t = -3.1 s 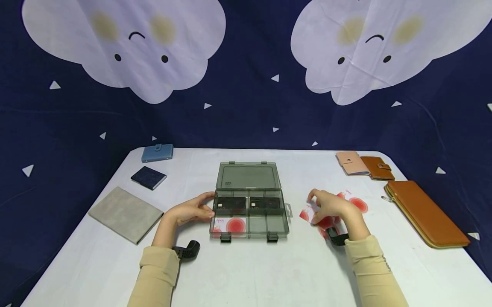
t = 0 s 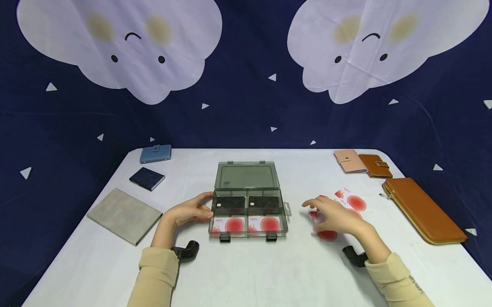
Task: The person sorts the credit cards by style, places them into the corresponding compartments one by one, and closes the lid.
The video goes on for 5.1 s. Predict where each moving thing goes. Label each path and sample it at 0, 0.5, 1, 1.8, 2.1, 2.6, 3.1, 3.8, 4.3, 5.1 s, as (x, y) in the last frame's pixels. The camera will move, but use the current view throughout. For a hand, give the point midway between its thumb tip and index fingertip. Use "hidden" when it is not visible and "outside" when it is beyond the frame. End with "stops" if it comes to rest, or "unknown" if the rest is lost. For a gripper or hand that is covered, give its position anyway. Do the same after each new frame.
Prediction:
red and white credit card: (324, 228) (314, 214) (306, 201) (273, 186) (243, 208) (231, 224) stops
red and white credit card: (349, 214) (349, 214) (349, 214) (349, 214) (349, 214) (349, 214) (349, 214) (349, 214) (347, 214) (312, 203)
right hand: (310, 219) (315, 216) (307, 200) (276, 183) (252, 204) (242, 217) (243, 219) (307, 200) (343, 218) (319, 203)

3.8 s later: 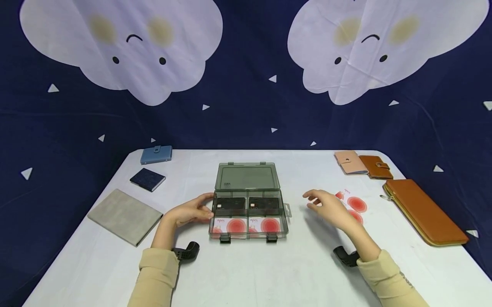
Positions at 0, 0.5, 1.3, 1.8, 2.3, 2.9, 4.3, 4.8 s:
red and white credit card: (354, 217) (348, 215) (312, 204) (286, 192) (265, 216) (264, 224) stops
red and white credit card: (327, 210) (327, 210) (327, 210) (327, 210) (327, 210) (327, 210) (317, 208) (315, 204)
right hand: (307, 201) (343, 219) (319, 204) (296, 189) (271, 210) (270, 218) (304, 212) (319, 207)

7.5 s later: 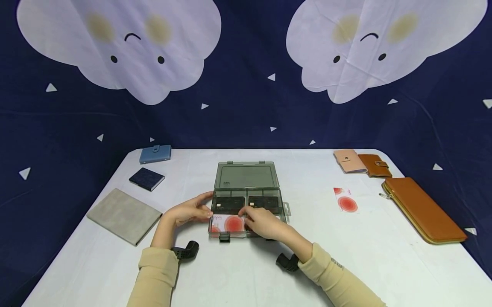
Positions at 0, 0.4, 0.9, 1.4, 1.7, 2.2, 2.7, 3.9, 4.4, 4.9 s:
red and white credit card: (346, 200) (346, 200) (346, 200) (340, 195) (304, 194) (303, 198) (302, 189) (265, 223) stops
right hand: (242, 218) (262, 196) (315, 183) (327, 196) (304, 194) (311, 201) (312, 184) (272, 214) (276, 176) (279, 151)

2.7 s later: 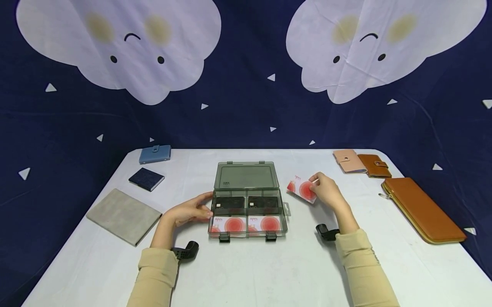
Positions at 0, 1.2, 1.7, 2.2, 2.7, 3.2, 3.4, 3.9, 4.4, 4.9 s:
red and white credit card: (302, 189) (265, 223) (265, 223) (265, 223) (265, 223) hidden hidden hidden hidden hidden
left hand: (213, 205) (213, 206) (213, 205) (213, 205) (208, 190) (234, 237) (233, 242) (234, 243) (234, 242) (235, 231)
right hand: (311, 184) (272, 214) (276, 176) (279, 151) (280, 170) (267, 237) (264, 244) (269, 245) (264, 233) (265, 232)

